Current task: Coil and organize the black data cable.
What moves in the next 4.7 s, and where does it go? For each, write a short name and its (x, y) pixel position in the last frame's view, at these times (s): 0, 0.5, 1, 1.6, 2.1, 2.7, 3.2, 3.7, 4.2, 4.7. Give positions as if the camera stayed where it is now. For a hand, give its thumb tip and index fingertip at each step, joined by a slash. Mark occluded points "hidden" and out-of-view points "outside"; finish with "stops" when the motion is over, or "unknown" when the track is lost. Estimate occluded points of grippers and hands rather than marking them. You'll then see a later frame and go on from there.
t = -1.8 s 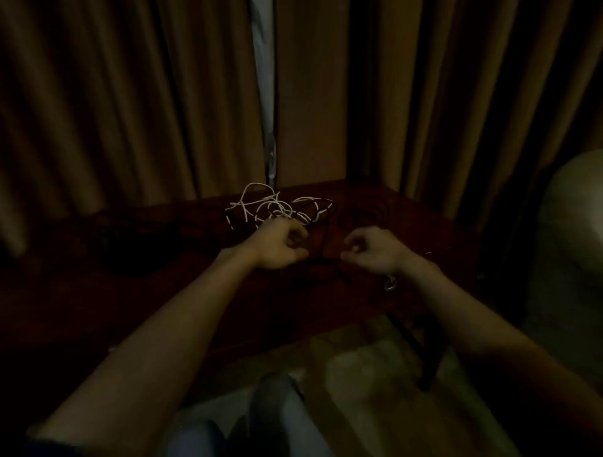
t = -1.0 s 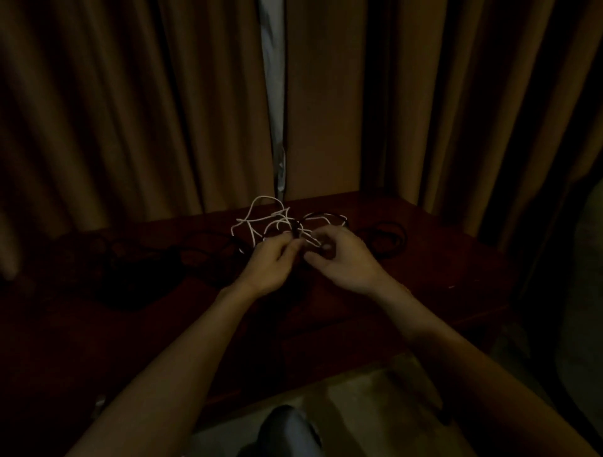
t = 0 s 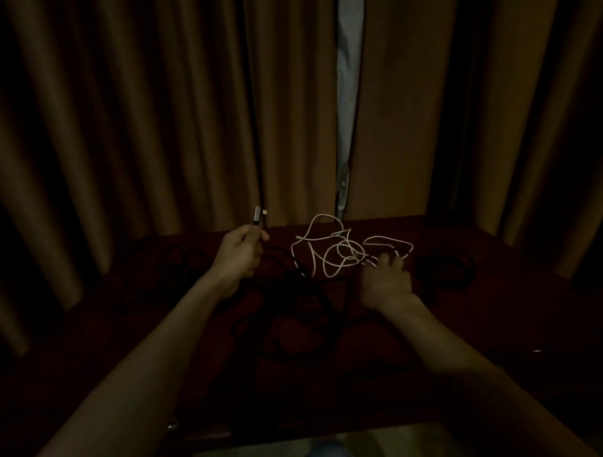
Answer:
black data cable: (287, 302) (265, 281) (252, 262) (248, 254) (234, 242) (227, 236) (203, 255) (212, 270) (233, 269) (237, 267)
left hand: (254, 227)/(267, 240) (243, 230)/(255, 244) (246, 240)/(258, 251) (238, 239)/(242, 259) (210, 227)/(219, 243) (230, 224)/(243, 231) (186, 214)/(199, 224) (187, 229)/(196, 242) (228, 247)/(238, 261) (233, 251)/(239, 269)
right hand: (365, 287)/(370, 267) (274, 272)/(280, 281) (250, 250)/(249, 253) (254, 233)/(245, 244) (245, 241)/(233, 249) (235, 244)/(219, 234) (228, 271)/(243, 288) (252, 278)/(258, 281) (234, 260)/(235, 265) (239, 255)/(239, 254)

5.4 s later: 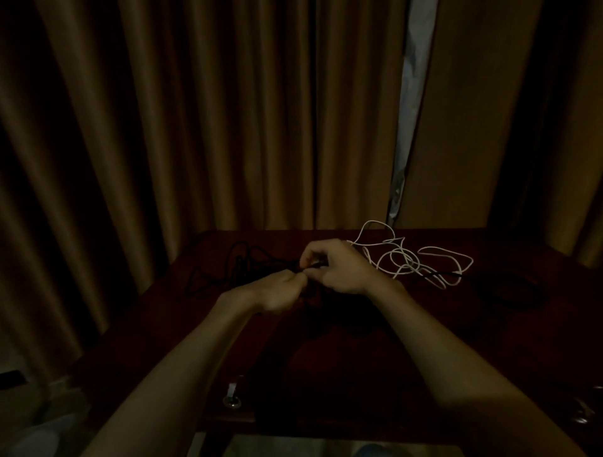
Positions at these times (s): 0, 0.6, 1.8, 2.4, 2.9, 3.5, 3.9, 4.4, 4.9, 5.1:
black data cable: (309, 281) (301, 293) (318, 242) (318, 224) (307, 225) (313, 207) (311, 206) (314, 207) (304, 214) (307, 215)
left hand: (306, 272)/(298, 299) (303, 285)/(299, 305) (311, 229)/(319, 247) (320, 225)/(326, 230) (316, 219)/(318, 227) (309, 205)/(316, 214) (311, 206)/(317, 207) (308, 210)/(310, 206) (313, 209)/(318, 215) (308, 201)/(317, 210)
right hand: (304, 271)/(302, 267) (302, 275)/(304, 272) (322, 233)/(314, 241) (320, 213)/(313, 225) (315, 213)/(305, 211) (315, 201)/(314, 215) (313, 202)/(312, 206) (310, 205)/(306, 212) (312, 204)/(305, 209) (315, 204)/(307, 205)

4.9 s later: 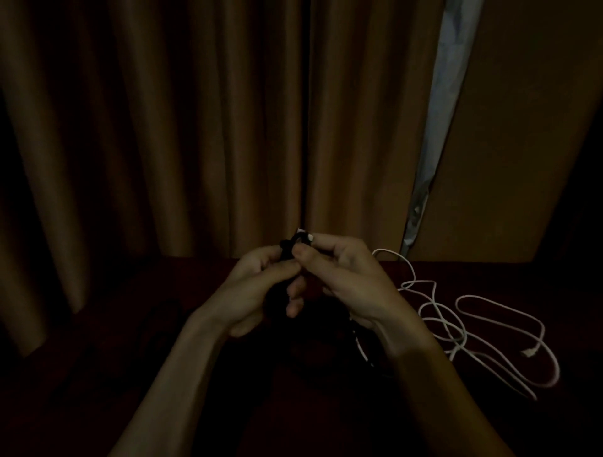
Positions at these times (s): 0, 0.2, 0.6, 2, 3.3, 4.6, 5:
black data cable: (285, 266) (291, 268) (288, 246) (294, 247) (296, 259) (289, 265) (292, 253)
left hand: (303, 257)/(311, 266) (293, 241)/(311, 258) (295, 240)/(308, 258) (297, 248)/(304, 248) (305, 251)/(313, 260) (295, 247)/(314, 257) (295, 249)/(302, 254)
right hand: (300, 247)/(287, 255) (306, 248)/(292, 246) (302, 239)/(292, 259) (297, 238)/(290, 252) (307, 248)/(295, 243) (310, 250)/(294, 259) (298, 241)/(295, 267)

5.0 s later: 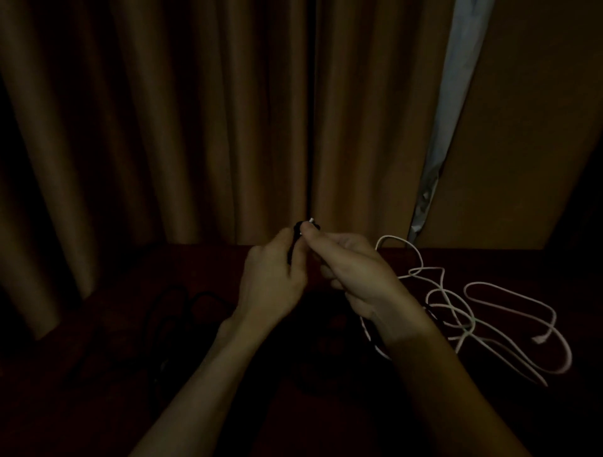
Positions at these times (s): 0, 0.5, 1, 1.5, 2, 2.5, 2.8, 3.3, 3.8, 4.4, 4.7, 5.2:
black data cable: (298, 237) (307, 243) (313, 234) (308, 239) (306, 249) (308, 238) (300, 229) (302, 235) (302, 236) (308, 238) (303, 237) (305, 244)
left hand: (302, 233)/(308, 239) (318, 246)/(320, 253) (315, 238)/(321, 255) (311, 245)/(307, 250) (308, 234)/(324, 256) (310, 239)/(311, 239) (305, 234)/(299, 247) (297, 225)/(314, 244) (307, 238)/(300, 247) (308, 231)/(318, 255) (309, 242)/(308, 243) (316, 243)/(323, 252)
right hand: (305, 225)/(301, 252) (313, 230)/(300, 240) (320, 227)/(317, 244) (312, 224)/(303, 241) (314, 228)/(302, 242) (312, 221)/(307, 242) (314, 223)/(299, 240) (315, 225)/(307, 244) (314, 220)/(308, 243) (313, 221)/(309, 245) (309, 221)/(309, 252) (317, 222)/(302, 247)

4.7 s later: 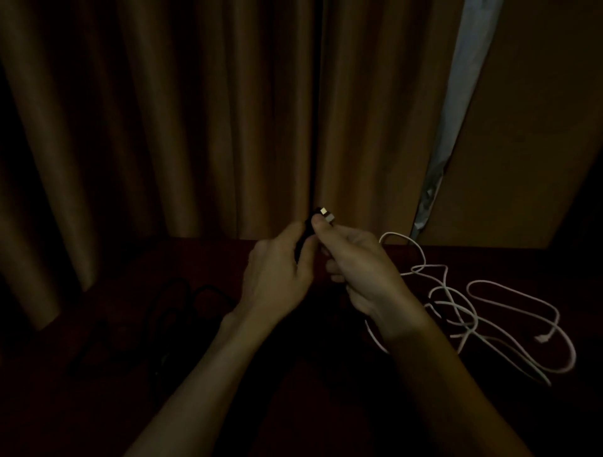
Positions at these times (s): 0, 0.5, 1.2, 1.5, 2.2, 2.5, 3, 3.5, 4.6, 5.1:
black data cable: (308, 232) (310, 239) (316, 235) (311, 226) (314, 233) (315, 232) (306, 230) (300, 247) (303, 255) (311, 234)
left hand: (314, 237)/(313, 237) (321, 238)/(328, 247) (322, 237)/(330, 246) (313, 228)/(312, 231) (319, 236)/(329, 248) (312, 217)/(327, 238) (308, 233)/(309, 224) (303, 217)/(328, 231) (315, 244)/(332, 249) (316, 232)/(324, 235)
right hand: (314, 215)/(314, 246) (322, 216)/(307, 241) (323, 213)/(322, 237) (319, 212)/(322, 246) (323, 226)/(310, 242) (329, 221)/(323, 241) (311, 208)/(310, 249) (329, 212)/(301, 229) (310, 225)/(298, 247) (314, 217)/(311, 240)

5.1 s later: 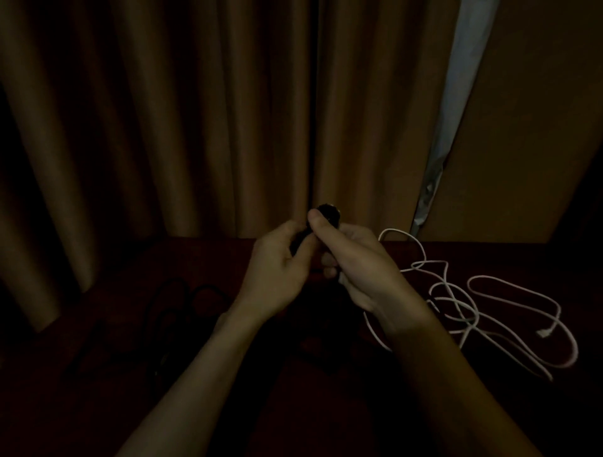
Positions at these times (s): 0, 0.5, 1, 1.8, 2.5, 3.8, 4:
black data cable: (309, 232) (312, 231) (315, 228) (304, 238) (310, 215) (318, 222) (315, 227)
left hand: (314, 230)/(322, 233) (318, 236)/(322, 253) (313, 232)/(320, 257) (298, 209)/(317, 247) (294, 215)/(309, 216) (320, 235)/(328, 224) (313, 234)/(325, 230)
right hand: (312, 215)/(309, 238) (315, 218)/(302, 238) (317, 215)/(309, 245) (302, 249)/(303, 226) (318, 235)/(300, 208) (315, 233)/(307, 242) (314, 247)/(303, 236)

